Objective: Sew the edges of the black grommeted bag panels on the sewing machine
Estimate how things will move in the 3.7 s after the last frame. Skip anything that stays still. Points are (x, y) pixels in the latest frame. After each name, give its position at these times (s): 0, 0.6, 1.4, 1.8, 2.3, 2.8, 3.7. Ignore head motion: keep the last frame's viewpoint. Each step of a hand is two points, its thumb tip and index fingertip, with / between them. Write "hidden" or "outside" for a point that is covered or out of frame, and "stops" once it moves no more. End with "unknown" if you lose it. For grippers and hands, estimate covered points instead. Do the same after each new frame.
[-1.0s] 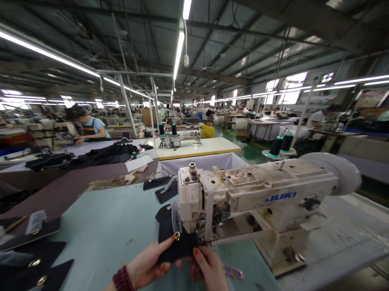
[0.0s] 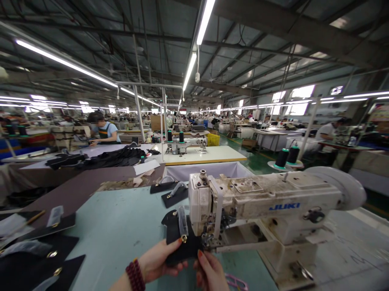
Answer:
black bag panel with wrapped handle and gold grommets: (182, 242) (183, 240) (186, 239) (185, 239) (185, 232) stops
left hand: (184, 237)/(186, 249) (185, 240)/(187, 249) (189, 243)/(185, 249) (189, 243)/(186, 248) (188, 236)/(185, 244) stops
right hand: (200, 251)/(196, 261) (201, 252)/(197, 264) (203, 248)/(200, 265) (203, 247)/(199, 264) (203, 241)/(197, 257) (202, 241)/(198, 256) (316, 162)/(327, 168)

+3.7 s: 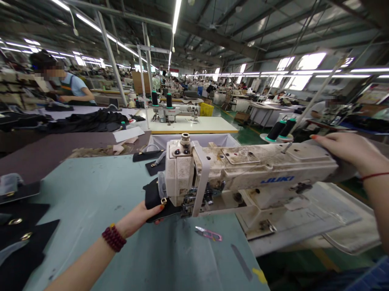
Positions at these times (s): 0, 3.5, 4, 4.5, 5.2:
black bag panel with wrapped handle and gold grommets: (161, 202) (155, 214) (153, 212) (148, 214) (155, 217)
pink thread snips: (209, 234) (209, 234) (205, 232) (178, 223) (210, 236)
left hand: (165, 205)/(164, 210) (160, 218)/(162, 216) (154, 201)/(159, 210) (153, 208)/(160, 213) (157, 216)/(167, 201)
right hand: (316, 135)/(323, 142) (347, 177)/(341, 178) (208, 238)/(205, 237) (172, 215)/(172, 226) (179, 226)/(171, 222)

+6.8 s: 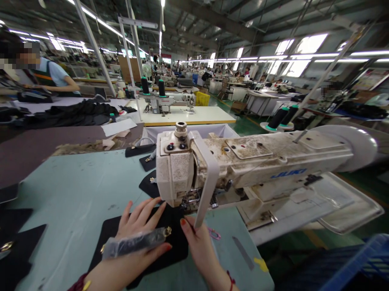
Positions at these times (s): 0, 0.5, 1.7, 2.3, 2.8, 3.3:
black bag panel with wrapped handle and gold grommets: (143, 244) (139, 238) (142, 232) (144, 230) stops
left hand: (165, 239)/(165, 209) (161, 233)/(168, 209) (165, 224)/(170, 207) (166, 220)/(169, 205) stops
right hand: (181, 220)/(177, 230) (181, 223)/(177, 236) (181, 216)/(178, 227) (181, 211)/(181, 228) stops

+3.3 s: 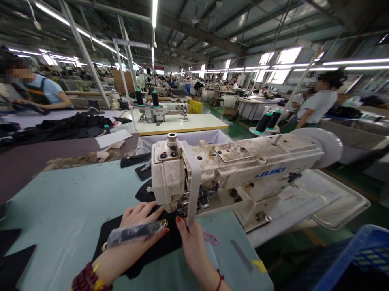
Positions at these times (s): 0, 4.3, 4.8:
left hand: (164, 225)/(167, 210) (172, 223)/(169, 251) (171, 226)/(172, 243)
right hand: (178, 216)/(180, 234) (178, 221)/(180, 237) (178, 231)/(177, 237)

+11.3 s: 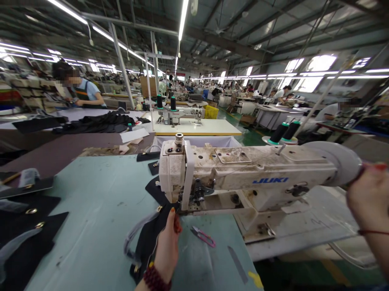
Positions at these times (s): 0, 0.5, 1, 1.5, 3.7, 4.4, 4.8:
black bag panel with wrapped handle and gold grommets: (151, 238) (154, 239) (163, 247) (165, 245) (167, 253) (166, 248) (167, 247)
left hand: (178, 213)/(178, 225) (170, 200)/(166, 194) (176, 210)/(176, 211) (177, 210)/(178, 212) (168, 241)/(174, 226) (171, 224)/(179, 218) (172, 218)/(177, 218)

